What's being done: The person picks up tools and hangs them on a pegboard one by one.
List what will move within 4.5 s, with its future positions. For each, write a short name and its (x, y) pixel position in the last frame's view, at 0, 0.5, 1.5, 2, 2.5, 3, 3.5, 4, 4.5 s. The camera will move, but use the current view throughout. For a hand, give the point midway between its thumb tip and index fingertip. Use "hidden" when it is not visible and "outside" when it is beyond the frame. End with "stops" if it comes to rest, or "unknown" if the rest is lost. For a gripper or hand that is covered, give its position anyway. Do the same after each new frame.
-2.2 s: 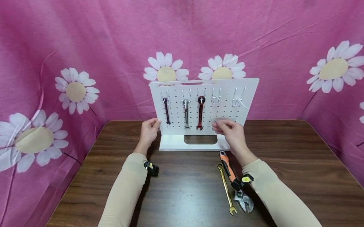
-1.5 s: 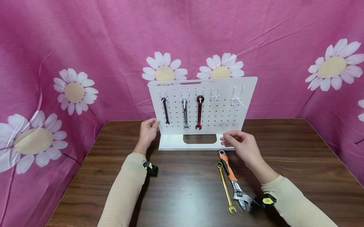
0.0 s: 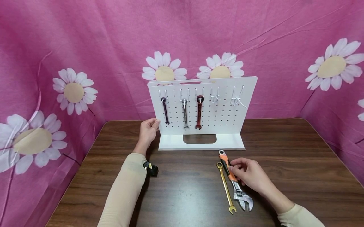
adjustable wrench with orange and black handle: (234, 181) (234, 181) (235, 176) (235, 168) (233, 158) (232, 149) (229, 140) (227, 133) (224, 126)
right hand: (234, 169) (232, 171) (234, 168) (233, 159) (233, 148) (233, 140) (230, 133) (228, 125) (225, 119)

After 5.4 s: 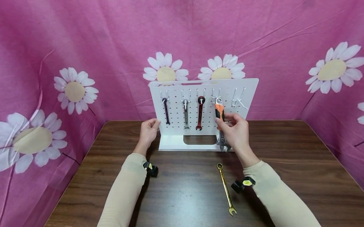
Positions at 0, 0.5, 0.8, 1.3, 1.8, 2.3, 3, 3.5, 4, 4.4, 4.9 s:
adjustable wrench with orange and black handle: (221, 124) (218, 120) (216, 118) stops
right hand: (223, 118) (220, 114) (219, 114) (223, 117) (223, 125) (225, 136) (231, 149) (232, 161) (230, 173) (228, 182) (228, 185)

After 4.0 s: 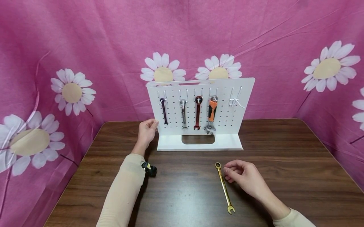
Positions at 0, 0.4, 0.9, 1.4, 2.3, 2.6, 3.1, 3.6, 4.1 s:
gold combination wrench: (224, 187) (224, 187) (225, 187) (227, 188) (229, 185) (229, 179) (233, 168) (238, 153) (242, 140)
right hand: (228, 172) (226, 180) (226, 184) (227, 184) (228, 181) (228, 174) (233, 161) (241, 146) (246, 134)

